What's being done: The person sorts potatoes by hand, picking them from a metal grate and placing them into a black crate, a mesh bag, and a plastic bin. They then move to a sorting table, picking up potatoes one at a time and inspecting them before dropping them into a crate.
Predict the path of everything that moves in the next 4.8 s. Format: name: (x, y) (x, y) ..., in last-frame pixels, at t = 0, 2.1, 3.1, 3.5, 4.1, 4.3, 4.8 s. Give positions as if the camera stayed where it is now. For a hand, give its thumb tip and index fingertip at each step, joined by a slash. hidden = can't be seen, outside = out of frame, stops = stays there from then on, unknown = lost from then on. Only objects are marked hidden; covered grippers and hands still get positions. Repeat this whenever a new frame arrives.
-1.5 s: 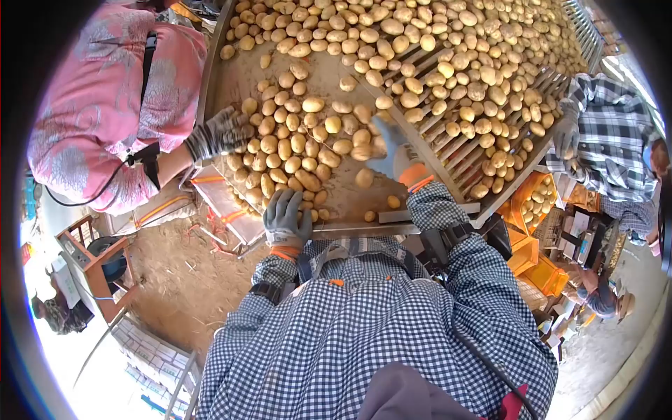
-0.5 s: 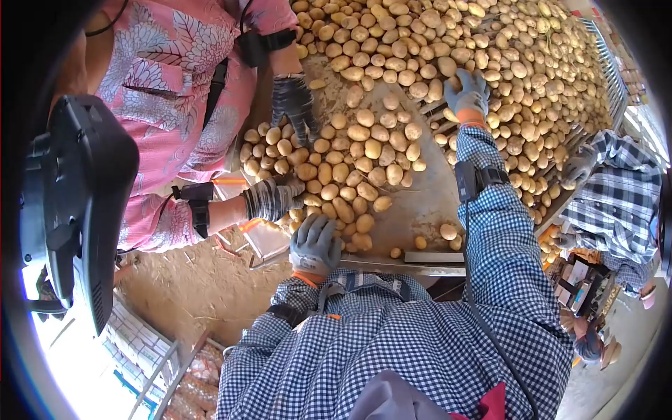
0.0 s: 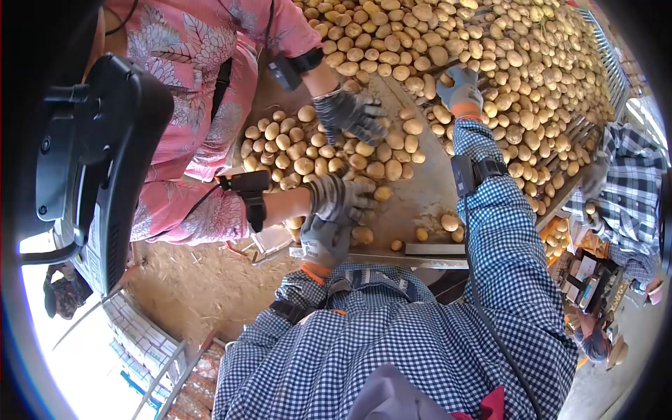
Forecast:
handful of round yellow potatoes: hidden (360, 253) (427, 273) (486, 314) hidden hidden hidden
left hand: (343, 228)/(340, 218) (358, 239)/(376, 225) (435, 282)/(452, 259) (502, 317)/(497, 313) (446, 262)/(453, 254) (414, 246)/(422, 244) (433, 222)/(439, 225)
right hand: (437, 82)/(449, 72) (434, 140)/(427, 120) (471, 250)/(461, 240) (492, 318)/(492, 314) (508, 189)/(523, 173) (495, 169)/(510, 161) (480, 202)/(488, 187)

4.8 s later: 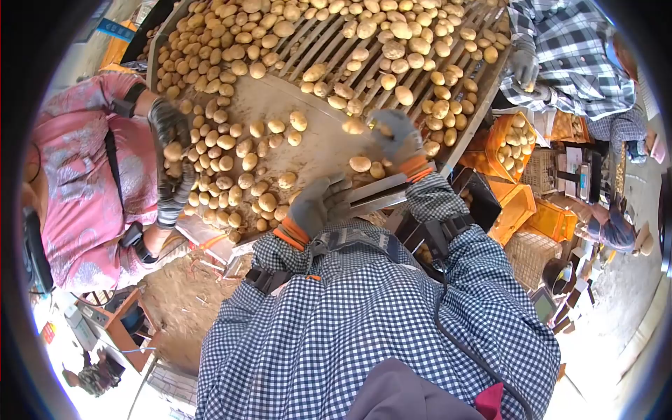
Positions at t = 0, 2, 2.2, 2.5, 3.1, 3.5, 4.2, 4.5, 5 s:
handful of tan potatoes: hidden (280, 207) (299, 196) (295, 209) (302, 214) (406, 231) hidden hidden hidden
round brown potato: hidden (365, 80) (307, 159) (285, 217) (290, 229) (391, 237) hidden hidden hidden
oblong yellow potato: hidden (335, 147) (335, 147) (335, 147) (340, 145) (447, 230) (455, 267) (445, 215) (429, 229)
left hand: (322, 176)/(341, 175) (264, 190)/(286, 182) (293, 183)/(306, 173) (307, 202)/(309, 184) (332, 229)/(307, 189) (420, 253)/(420, 215) (408, 190)/(411, 172) (343, 175)/(341, 152) (291, 195)/(299, 188)
right hand: (376, 132)/(379, 113) (356, 87)/(373, 76) (306, 169)/(314, 142) (304, 210)/(297, 178) (343, 138)/(333, 135) (457, 218)/(437, 216) (469, 259)/(458, 254) (452, 198)/(444, 197) (407, 153)/(401, 135)

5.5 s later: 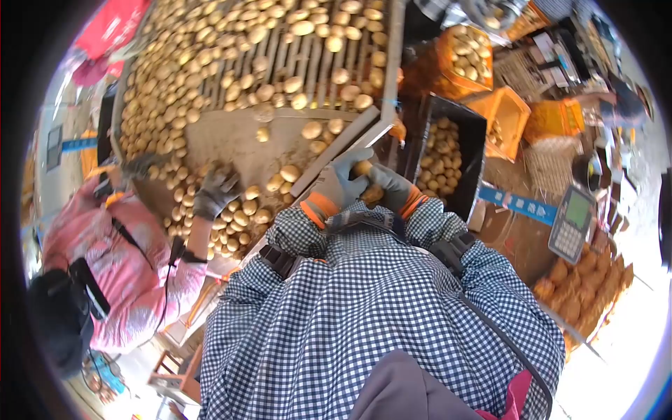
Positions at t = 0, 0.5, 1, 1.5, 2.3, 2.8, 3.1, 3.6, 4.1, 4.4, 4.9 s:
oblong yellow potato: (369, 185) (442, 178) hidden hidden hidden hidden hidden hidden hidden hidden hidden
pair of large pale potatoes: hidden hidden hidden hidden (435, 129) (438, 152) (440, 163) (434, 164) (455, 237) hidden hidden
left hand: (366, 180)/(368, 152) (359, 171)/(360, 157) (355, 165)/(355, 133) (356, 161)/(357, 133) (355, 160)/(355, 133) (355, 160)/(354, 135) (354, 161)/(354, 135) (353, 162)/(353, 135) (351, 163)/(353, 137) (355, 165)/(353, 140) (350, 164)/(343, 134)
right hand: (373, 171)/(351, 170) (450, 166)/(445, 167) (451, 156)/(460, 151) (437, 153)/(438, 150) (438, 178)/(439, 187) (444, 143)/(437, 141) (471, 148)/(443, 139) (436, 165)/(447, 144) (470, 234)/(465, 230) (484, 268)/(480, 265) (419, 120)/(420, 113)

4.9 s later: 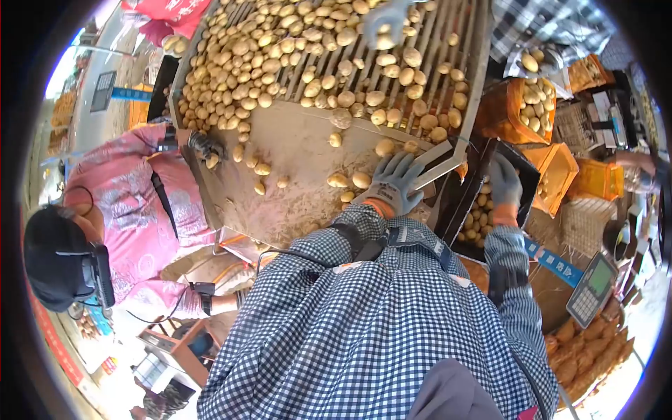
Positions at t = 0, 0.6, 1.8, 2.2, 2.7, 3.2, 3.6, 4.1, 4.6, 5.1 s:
flat metal bar: (428, 157) (428, 157) (400, 187) (331, 211) (310, 211) (266, 198) (244, 213) (254, 237) (283, 245) (283, 245)
large dirt-covered potato: (341, 119) (335, 121) (424, 157) (420, 172) (412, 176) (410, 185) (381, 184) (376, 178) (403, 185) (421, 182)
left hand: (419, 193)/(419, 162) (316, 211)/(306, 191) (391, 202)/(383, 183) (329, 230)/(325, 214) (322, 213)/(331, 202) (269, 189)/(275, 179) (263, 212)/(266, 205) (267, 238)/(270, 219) (420, 189)/(411, 173) (404, 157)/(410, 164)
right hand: (490, 166)/(491, 159) (334, 136)/(329, 114) (435, 169)/(422, 138) (432, 149)/(404, 150) (417, 153)/(396, 155) (414, 165)/(397, 167) (389, 163)/(369, 169) (401, 160)/(371, 159) (396, 199)/(402, 169) (416, 203)/(419, 168)

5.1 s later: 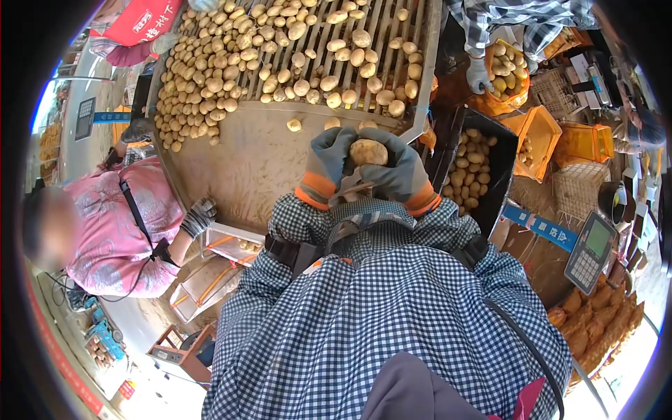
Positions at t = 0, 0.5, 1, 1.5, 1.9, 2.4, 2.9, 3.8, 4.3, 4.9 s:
large dirt-covered potato: (369, 153) (401, 139) (438, 127) (486, 226) hidden hidden hidden hidden hidden hidden
left hand: (347, 131)/(357, 138) (349, 125)/(355, 126) (376, 161)/(369, 146) (378, 163)/(370, 149) (373, 164)/(364, 149) (371, 165)/(364, 146) (288, 200)/(275, 187) (286, 206)/(271, 189) (265, 159)/(257, 143) (257, 111)/(256, 104)
right hand: (361, 173)/(362, 138) (393, 155)/(396, 124) (432, 135)/(438, 108) (499, 221)/(491, 218) (504, 297)/(499, 295) (480, 142)/(476, 145) (338, 119)/(343, 95) (302, 106)/(305, 94) (308, 117)/(310, 96) (288, 62)/(285, 53)

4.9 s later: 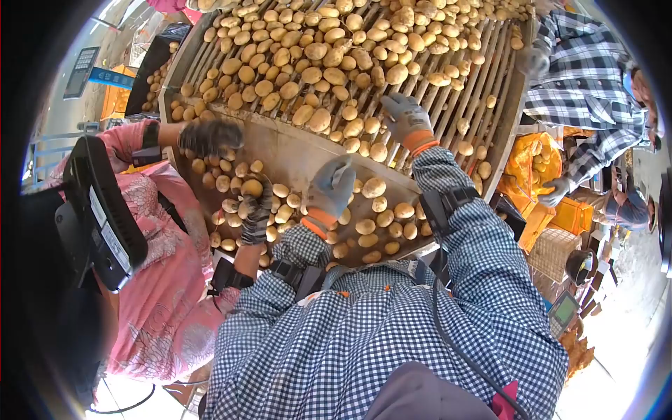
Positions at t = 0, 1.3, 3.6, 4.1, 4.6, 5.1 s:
handful of brownish potatoes: hidden (325, 193) (280, 284) (291, 265) (304, 267) (295, 263)
left hand: (351, 172)/(346, 157) (314, 191)/(321, 177) (282, 284)/(283, 258) (295, 267)/(291, 243) (314, 270)/(310, 243) (298, 261)/(299, 240)
right hand: (387, 114)/(385, 99) (358, 72)/(347, 50) (328, 252)/(323, 242) (323, 227)/(325, 215) (313, 228)/(313, 220) (319, 199)/(315, 189)

